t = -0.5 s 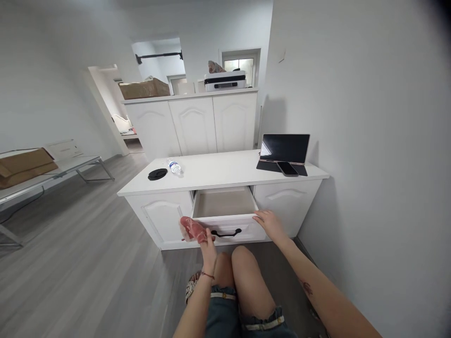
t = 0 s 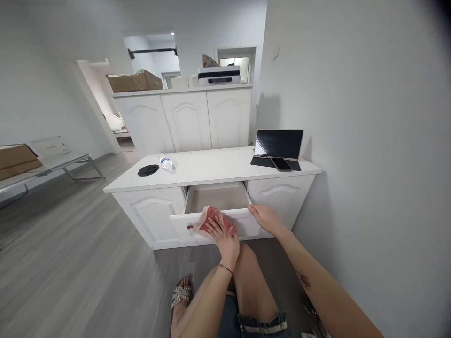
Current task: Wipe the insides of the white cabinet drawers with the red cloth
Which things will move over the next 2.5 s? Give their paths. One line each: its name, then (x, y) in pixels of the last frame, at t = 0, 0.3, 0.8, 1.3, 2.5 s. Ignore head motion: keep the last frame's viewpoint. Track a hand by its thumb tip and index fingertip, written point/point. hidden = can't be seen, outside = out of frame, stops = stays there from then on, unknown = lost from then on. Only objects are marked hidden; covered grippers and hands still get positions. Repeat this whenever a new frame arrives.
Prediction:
red patterned cloth: (214, 222) (234, 221) (247, 236) (211, 243) (233, 222)
left hand: (231, 227)/(213, 217) (249, 235)/(241, 215) (247, 249)/(251, 231) (210, 253)/(215, 239) (231, 236)/(238, 220)

